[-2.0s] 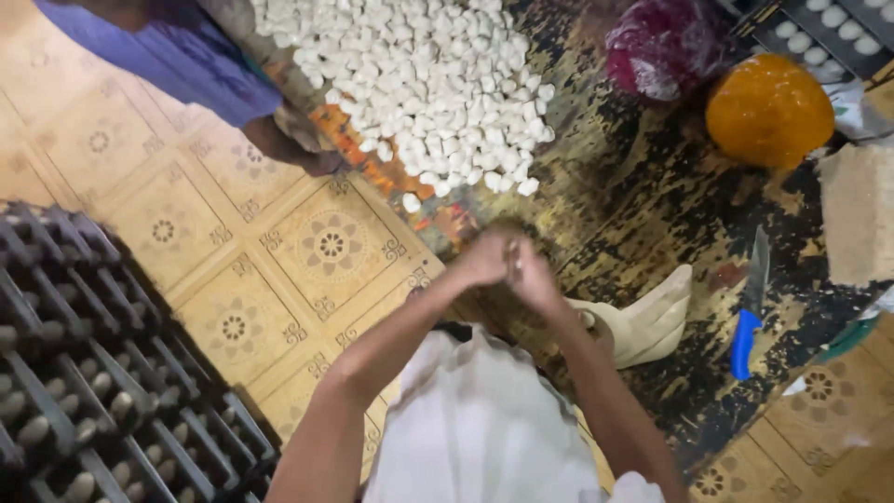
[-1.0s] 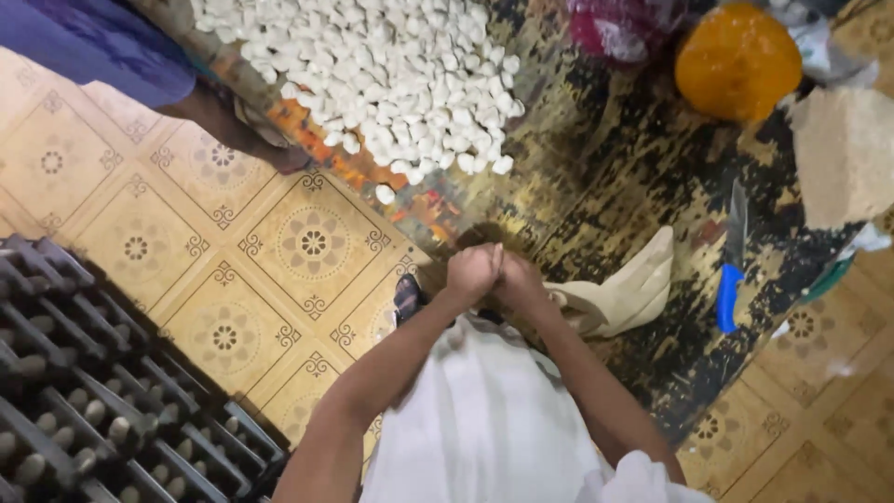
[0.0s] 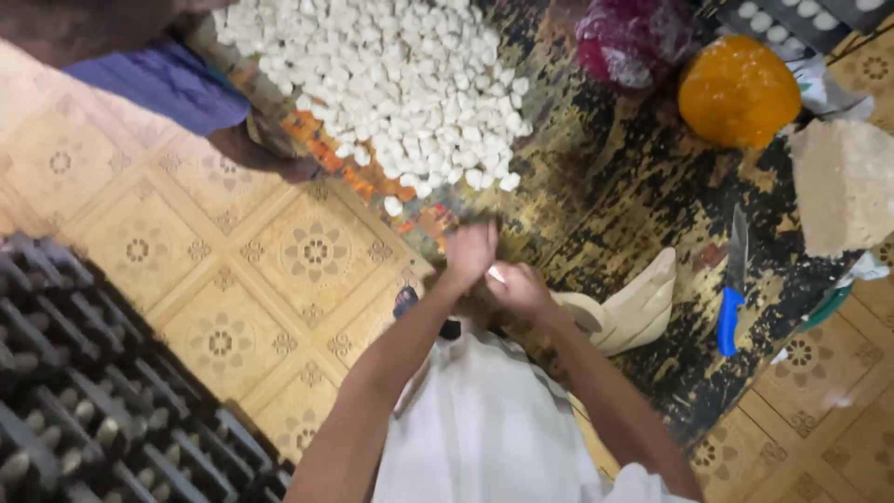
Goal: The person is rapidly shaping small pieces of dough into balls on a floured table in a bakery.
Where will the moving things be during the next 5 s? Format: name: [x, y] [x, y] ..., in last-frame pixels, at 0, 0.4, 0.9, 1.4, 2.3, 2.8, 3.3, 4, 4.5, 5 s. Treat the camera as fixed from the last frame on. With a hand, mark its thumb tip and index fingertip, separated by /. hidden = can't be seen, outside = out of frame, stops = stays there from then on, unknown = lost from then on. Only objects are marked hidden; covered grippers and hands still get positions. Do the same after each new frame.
long dough strip: [552, 300] [535, 282] [538, 275] [539, 288] [531, 281] [521, 277] [523, 258] [497, 276] [506, 276] [492, 260]
left hand: [497, 225]/[491, 244] [491, 257]/[485, 263] [495, 188]/[482, 174] [496, 242]/[488, 260] [496, 227]/[488, 247] [500, 244]/[487, 262] [498, 210]/[488, 199] [492, 195]/[479, 199] [503, 245]/[494, 271] [481, 199]/[458, 171]
right hand: [488, 279]/[491, 276] [493, 276]/[495, 248] [496, 256]/[503, 251] [485, 271]/[486, 238] [492, 274]/[497, 273] [490, 278]/[497, 252] [511, 232]/[523, 222] [480, 275]/[482, 272] [486, 280]/[496, 257] [472, 269]/[485, 246]

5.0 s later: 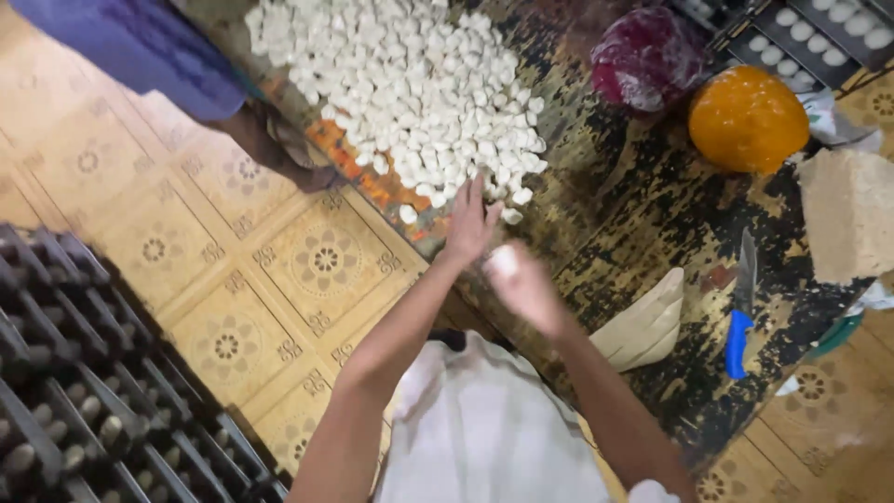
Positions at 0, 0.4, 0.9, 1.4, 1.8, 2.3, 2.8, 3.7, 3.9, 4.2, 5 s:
long dough strip: [507, 264] [518, 282] [514, 280] [514, 283] [511, 283] [516, 282] [485, 294] [492, 288] [534, 256] [514, 279] [509, 277]
left hand: [500, 203]/[479, 176] [518, 263]/[509, 276] [517, 219]/[507, 239] [515, 266]/[502, 280] [512, 252]/[501, 272] [512, 275]/[508, 274] [503, 212]/[492, 218] [509, 212]/[497, 228] [518, 217]/[515, 195] [514, 260]/[510, 282] [515, 257]/[508, 253]
right hand: [486, 271]/[500, 250] [501, 297]/[513, 260] [500, 290]/[504, 281] [508, 297]/[515, 264] [495, 287]/[506, 293] [510, 301]/[512, 270] [475, 296]/[481, 290] [481, 294]/[482, 286] [509, 266]/[529, 233] [494, 306]/[509, 256] [503, 251]/[506, 256]

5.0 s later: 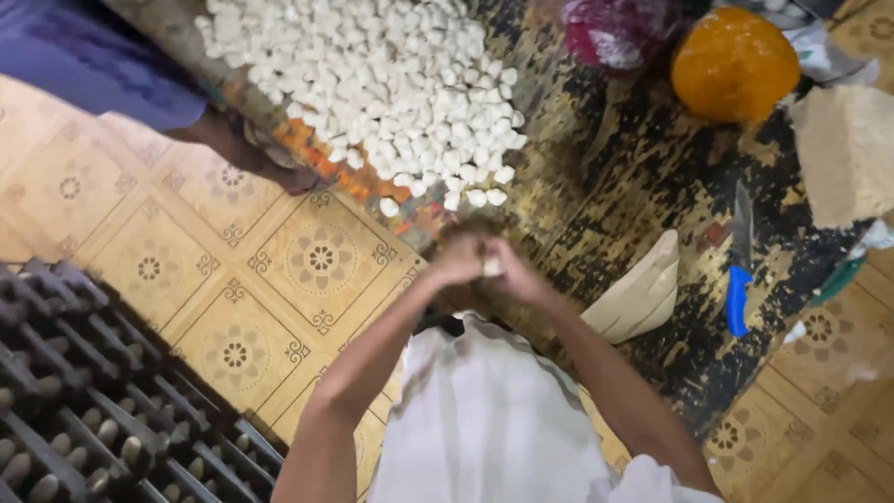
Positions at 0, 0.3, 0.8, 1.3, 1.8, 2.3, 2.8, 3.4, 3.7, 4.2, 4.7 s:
scored dough slab: [640, 295] [640, 295] [640, 295] [640, 295] [640, 295] [640, 295] [640, 295] [640, 295] [640, 295] [645, 281] [621, 306]
long dough strip: [492, 265] [495, 262] [508, 239] [494, 262] [521, 253] [482, 268] [422, 240] [473, 289] hidden hidden hidden
left hand: [495, 244]/[488, 240] [497, 237]/[489, 266] [477, 203]/[467, 182] [497, 256]/[486, 270] [498, 231]/[487, 211] [476, 253]/[476, 274] [421, 213]/[419, 235] [478, 288]/[485, 280] [533, 272]/[530, 258] [678, 269]/[663, 243] [604, 304]/[616, 288]
right hand: [482, 240]/[486, 244] [479, 275]/[488, 252] [489, 247]/[503, 225] [478, 272]/[485, 275] [501, 264]/[514, 238] [470, 286]/[477, 255] [417, 249]/[428, 253] [482, 281]/[472, 288] [562, 290]/[566, 285] [718, 291]/[722, 276] [665, 282]/[680, 260]

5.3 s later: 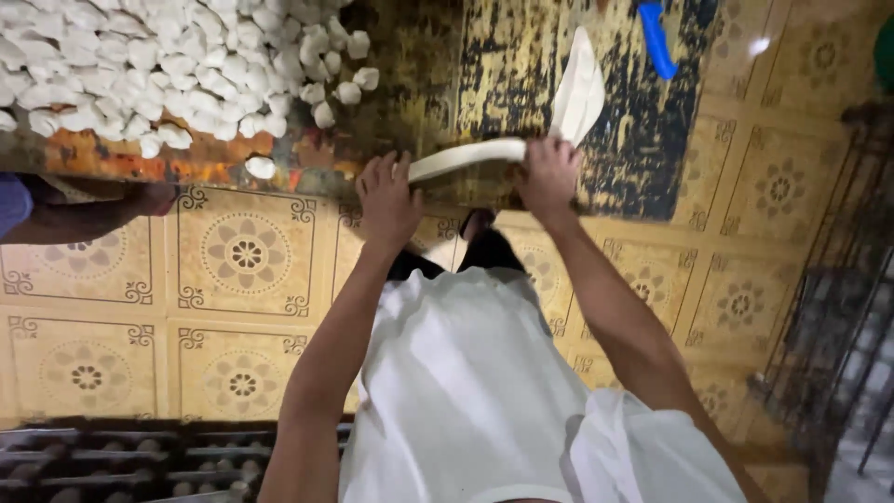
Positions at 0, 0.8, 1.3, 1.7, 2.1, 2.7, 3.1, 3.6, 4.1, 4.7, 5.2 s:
long dough strip: [468, 154] [446, 101] [442, 174] [482, 164] [487, 164] [492, 175] [486, 178] [496, 179] [476, 181] [479, 189] [487, 184]
left hand: [418, 195]/[406, 157] [412, 70]/[375, 35] [399, 192]/[390, 184] [390, 187]/[400, 192] [415, 186]/[429, 206] [419, 199]/[417, 209] [379, 184]/[397, 201] [411, 196]/[418, 204] [375, 179]/[327, 157] [350, 159]/[355, 177] [403, 184]/[412, 200]
right hand: [515, 171]/[530, 148] [463, 77]/[470, 30] [447, 185]/[446, 159] [423, 223]/[407, 183] [434, 216]/[439, 212] [428, 227]/[411, 201] [419, 228]/[425, 221] [438, 228]/[418, 195] [407, 193]/[394, 170] [424, 226]/[428, 213] [418, 208]/[425, 202]

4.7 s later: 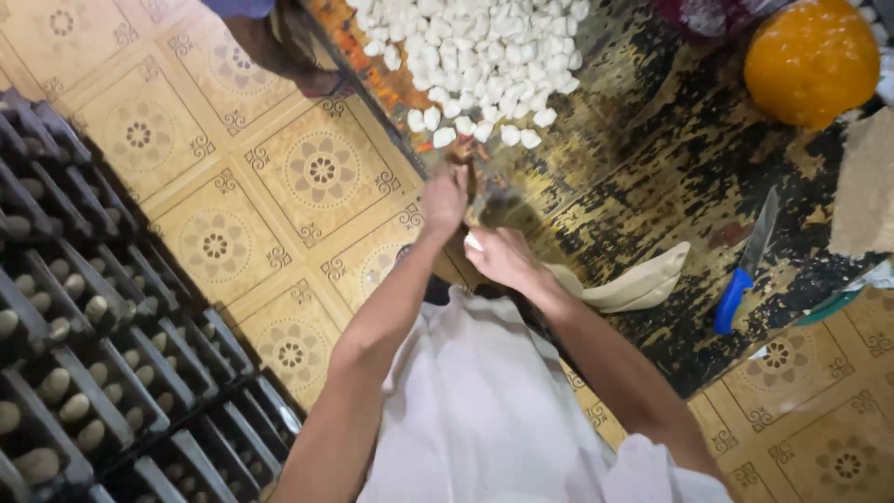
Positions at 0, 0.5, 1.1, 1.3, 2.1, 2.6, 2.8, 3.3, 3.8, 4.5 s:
long dough strip: [524, 265] [531, 271] [513, 253] [511, 254] [494, 237] [497, 236] [492, 228] [499, 234] [507, 207] [502, 215]
left hand: [470, 164]/[459, 180] [480, 215]/[474, 232] [481, 215]/[473, 230] [479, 202]/[472, 222] [485, 185]/[480, 204] [496, 204]/[485, 221] [489, 187]/[483, 207] [495, 213]/[485, 231] [496, 171]/[480, 137] [492, 156]/[476, 128]
right hand: [466, 252]/[476, 248] [472, 241]/[479, 243] [475, 249]/[482, 217] [473, 240]/[480, 242] [483, 239]/[488, 241] [476, 237]/[486, 224] [483, 235]/[489, 237] [485, 245]/[497, 220] [496, 207]/[505, 193] [489, 225]/[496, 217]

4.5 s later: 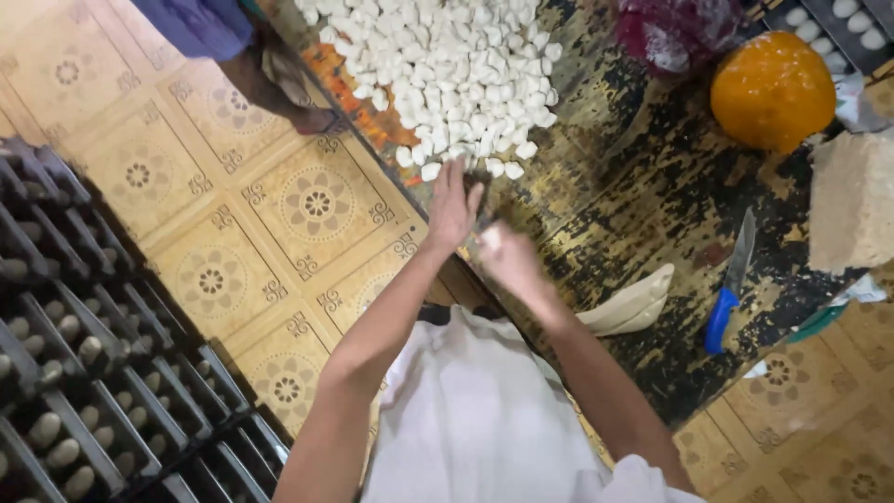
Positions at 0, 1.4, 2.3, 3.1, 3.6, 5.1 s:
long dough strip: [490, 239] [495, 255] [495, 250] [529, 237] [500, 270] hidden
left hand: [478, 183]/[463, 157] [505, 252]/[506, 258] [496, 217]/[487, 206] [510, 197]/[495, 159] [511, 250]/[491, 272] [659, 297]/[654, 289]
right hand: [478, 249]/[485, 241] [482, 272]/[487, 241] [482, 264]/[486, 237] [506, 244]/[520, 220] [492, 267]/[496, 277] [684, 327]/[696, 314]

